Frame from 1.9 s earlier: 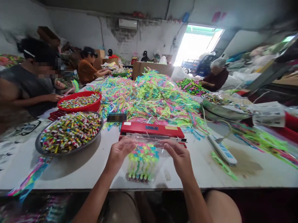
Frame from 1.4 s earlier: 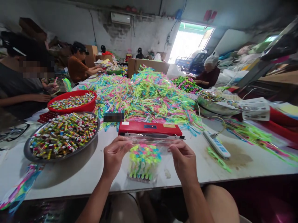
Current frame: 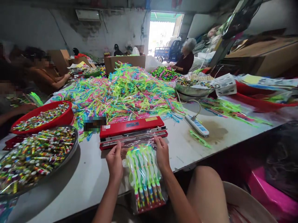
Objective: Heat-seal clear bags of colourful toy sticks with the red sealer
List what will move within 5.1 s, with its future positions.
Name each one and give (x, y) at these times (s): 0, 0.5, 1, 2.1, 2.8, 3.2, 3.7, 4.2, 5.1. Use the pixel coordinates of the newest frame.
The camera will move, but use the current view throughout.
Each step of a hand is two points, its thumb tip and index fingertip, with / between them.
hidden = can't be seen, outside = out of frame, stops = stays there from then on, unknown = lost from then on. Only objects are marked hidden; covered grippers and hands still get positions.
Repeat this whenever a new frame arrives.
clear bag of colourful toy sticks: (143, 175) (145, 178) (142, 174) (139, 167) (144, 164) stops
left hand: (120, 141)/(123, 143) (123, 144)/(124, 149) (119, 144)/(122, 151) (116, 142)/(116, 146) (121, 127)/(120, 124) (119, 132)/(119, 133) (141, 122)/(138, 126) unknown
right hand: (155, 135)/(154, 143) (151, 137)/(150, 146) (149, 138)/(149, 145) (150, 136)/(151, 139) (149, 130)/(145, 129) (145, 124)/(148, 127) (145, 122)/(147, 125) stops

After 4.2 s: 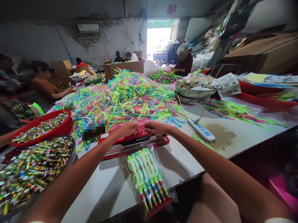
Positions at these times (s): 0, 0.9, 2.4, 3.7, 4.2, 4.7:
right hand: (145, 130)/(147, 133) (146, 129)/(148, 132) (145, 130)/(148, 132) (146, 130)/(149, 132) (146, 127)/(147, 129) (138, 136)/(138, 129)

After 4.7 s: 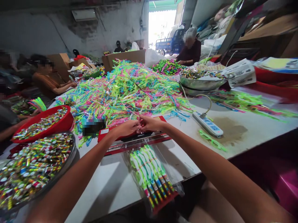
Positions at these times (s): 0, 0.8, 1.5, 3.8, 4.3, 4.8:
clear bag of colourful toy sticks: (150, 175) (150, 175) (150, 175) (150, 175) (150, 175) (144, 178)
left hand: (141, 127)/(139, 131) (127, 138)/(126, 139) (126, 132)/(123, 135) (127, 146)/(132, 131) (133, 197)/(128, 213) (142, 203)/(149, 203)
right hand: (139, 132)/(139, 124) (138, 130)/(143, 131) (139, 130)/(144, 131) (171, 97)/(172, 100) unknown

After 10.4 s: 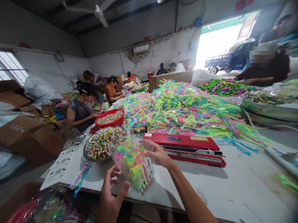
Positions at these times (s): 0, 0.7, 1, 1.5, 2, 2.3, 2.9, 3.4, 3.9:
clear bag of colourful toy sticks: (136, 167) (167, 167) (168, 166) (166, 166) (172, 171) (192, 200) (188, 195) (185, 189) (184, 189)
left hand: (123, 178)/(116, 166) (145, 155)/(140, 159) (146, 149)/(143, 145) (147, 149)/(148, 149) (147, 156)/(147, 157) (155, 161)/(158, 164) (163, 153)/(164, 157) (162, 149)/(162, 153) (165, 157)/(165, 165)
right hand: (144, 152)/(139, 142) (175, 150)/(180, 152) (187, 151)/(180, 146) (193, 150)/(187, 147) (205, 164)/(197, 162) (235, 178)/(224, 178) (201, 156)/(199, 167) (197, 153)/(195, 163) (197, 161)/(196, 167)

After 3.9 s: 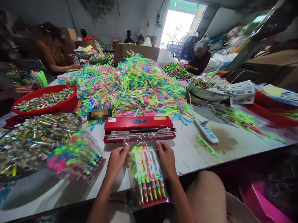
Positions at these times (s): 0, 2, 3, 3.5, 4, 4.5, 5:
clear bag of colourful toy sticks: (147, 172) (153, 164) stops
red heat sealer: (139, 128) (142, 127) (148, 128) (146, 128) stops
left hand: (130, 145)/(129, 153) (131, 127)/(131, 125) (151, 127)/(147, 128) (141, 129)/(139, 131) (142, 122)/(139, 124) (137, 129)/(137, 129) (140, 128)/(135, 127)
right hand: (158, 142)/(156, 146) (157, 129)/(156, 130) (155, 125)/(154, 126) (152, 124)/(152, 125) (151, 126)/(150, 126) (150, 125)/(151, 126) (149, 124)/(151, 125)

